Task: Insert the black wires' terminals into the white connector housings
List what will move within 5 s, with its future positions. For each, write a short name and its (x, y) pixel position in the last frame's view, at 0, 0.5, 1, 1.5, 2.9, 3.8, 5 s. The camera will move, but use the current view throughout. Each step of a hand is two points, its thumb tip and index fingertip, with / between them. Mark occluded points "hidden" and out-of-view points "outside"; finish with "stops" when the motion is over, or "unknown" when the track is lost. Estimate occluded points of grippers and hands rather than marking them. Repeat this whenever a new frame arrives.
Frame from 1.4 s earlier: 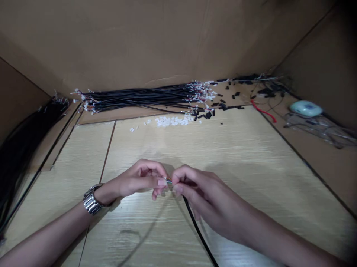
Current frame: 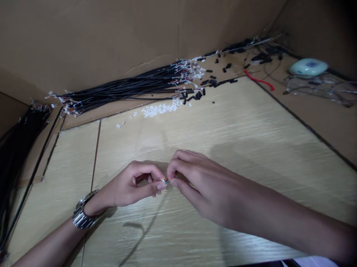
black cable with colored wire ends: (169, 180) (170, 177) (176, 173) (178, 172) (175, 159) (175, 170) (176, 173)
small white connector housing: (164, 182) (165, 178) (162, 183) (163, 180) (159, 163) (150, 173) (153, 176)
left hand: (165, 187)/(165, 190) (162, 180)/(166, 174) (162, 181)/(162, 182) (158, 188)/(165, 182) (158, 160)/(160, 170) (149, 174)/(152, 190) (155, 178)/(157, 196)
right hand: (172, 176)/(174, 188) (173, 173)/(173, 184) (167, 180)/(167, 186) (168, 180)/(167, 186) (163, 159)/(162, 163) (162, 172)/(161, 177) (165, 170)/(163, 179)

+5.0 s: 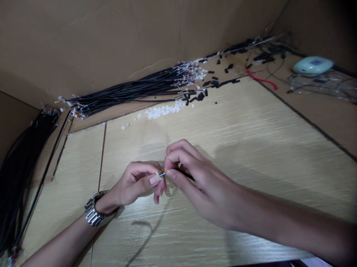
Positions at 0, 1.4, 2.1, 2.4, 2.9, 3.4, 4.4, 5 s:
black cable with colored wire ends: (181, 171) (176, 167) (172, 176) (169, 172) (169, 173) (167, 168) (178, 166) (167, 170)
small white connector housing: (158, 175) (161, 174) (164, 180) (162, 174) (162, 174) (157, 169) (159, 161) (160, 170)
left hand: (161, 177)/(162, 194) (164, 176)/(166, 192) (167, 182)/(167, 193) (168, 181)/(168, 173) (164, 165)/(165, 168) (159, 159)/(161, 162) (158, 164)/(160, 155) (159, 167)/(164, 166)
right hand: (170, 169)/(168, 177) (170, 172)/(167, 178) (166, 167)/(170, 175) (165, 164)/(170, 173) (165, 164)/(171, 174) (159, 171)/(163, 178) (162, 166)/(165, 168) (164, 164)/(165, 168)

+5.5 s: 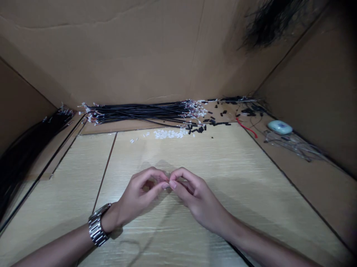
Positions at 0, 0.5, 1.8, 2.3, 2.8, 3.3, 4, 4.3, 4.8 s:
black cable with colored wire ends: (180, 182) (185, 189) (182, 178) (181, 179) (179, 184) (180, 183) stops
left hand: (167, 184)/(168, 181) (169, 192)/(163, 195) (170, 184)/(171, 189) (167, 184)/(169, 189) (167, 185)/(164, 190) (168, 190)/(169, 194) (168, 191)/(168, 194) (168, 190)/(169, 193) (170, 187)/(170, 191)
right hand: (169, 181)/(170, 187) (171, 185)/(171, 190) (174, 182)/(170, 184) (174, 182)/(172, 185) (176, 191)/(173, 193) (177, 187)/(175, 192) (177, 185)/(174, 190) stops

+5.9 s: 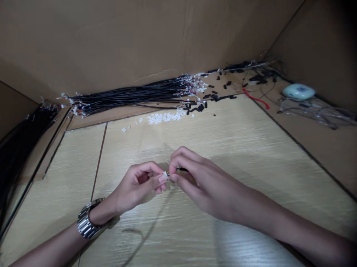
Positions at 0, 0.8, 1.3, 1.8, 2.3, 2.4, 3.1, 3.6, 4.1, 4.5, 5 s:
black cable with colored wire ends: (180, 169) (179, 168) (168, 170) (169, 172) (170, 172) (170, 172) (175, 170) (175, 169) (175, 168) (174, 165) (166, 167)
small white connector housing: (165, 175) (165, 171) (161, 170) (162, 172) (163, 172) (163, 172) (165, 172) (163, 171) (163, 172) (160, 169) (157, 166)
left hand: (167, 178)/(166, 182) (169, 173)/(167, 180) (163, 171)/(161, 180) (164, 174)/(162, 182) (165, 172)/(163, 180) (165, 172)/(163, 180) (166, 175)/(165, 181) (165, 173)/(163, 179) (166, 174)/(164, 179) (163, 169)/(160, 177) (160, 166)/(156, 174)
right hand: (176, 175)/(173, 179) (174, 169)/(170, 174) (173, 172)/(165, 172) (174, 171)/(166, 172) (173, 171)/(169, 174) (174, 171)/(170, 174) (175, 171)/(169, 176) (174, 171)/(169, 174) (173, 172)/(168, 176) (171, 162)/(170, 166) (170, 173)/(164, 175)

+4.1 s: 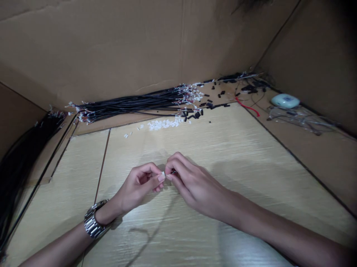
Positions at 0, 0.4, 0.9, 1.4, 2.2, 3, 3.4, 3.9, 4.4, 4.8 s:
black cable with colored wire ends: (173, 171) (172, 168) (166, 170) (173, 169) (175, 171) (174, 175) (177, 177) (173, 177) (168, 175) (170, 178)
small white connector housing: (163, 175) (160, 172) (157, 170) (160, 169) (159, 174) (161, 180) (159, 178) (160, 182) (160, 176) (160, 180)
left hand: (165, 177)/(163, 182) (162, 172)/(159, 180) (159, 170)/(156, 177) (162, 183)/(165, 177) (160, 173)/(155, 182) (163, 182)/(163, 189) (155, 183)/(156, 170) (156, 185)/(163, 184) (162, 179)/(164, 183) (163, 180)/(163, 188)
right hand: (172, 175)/(167, 178) (170, 166)/(169, 169) (169, 176)/(163, 178) (171, 172)/(166, 175) (170, 176)/(166, 177) (168, 179)/(166, 182) (170, 181)/(167, 184) (169, 178)/(167, 183) (176, 174)/(167, 175) (178, 178)/(167, 176)

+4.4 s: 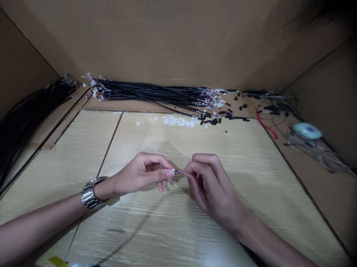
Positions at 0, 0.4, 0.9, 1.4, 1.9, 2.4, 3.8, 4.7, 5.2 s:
black cable with colored wire ends: (183, 172) (183, 176) (181, 172) (177, 170) (185, 180) (186, 175) (183, 185) (181, 179) (181, 176)
small white connector housing: (173, 171) (173, 175) (172, 171) (168, 169) (168, 168) hidden (170, 186) (174, 179) (174, 178)
left hand: (176, 174)/(175, 178) (178, 176)/(174, 184) (169, 170)/(174, 170) (172, 163)/(172, 171) (172, 161)/(172, 171) (170, 171)/(176, 167) (173, 188)/(174, 195) (170, 179)/(178, 177) (174, 179)/(177, 175)
right hand: (190, 174)/(183, 172) (191, 177)/(181, 173) (181, 169)/(180, 171) (177, 174)/(173, 168) (178, 162)/(180, 171) (173, 172)/(174, 176) (182, 184)/(180, 185) (183, 180)/(179, 181) (184, 176)/(179, 177)

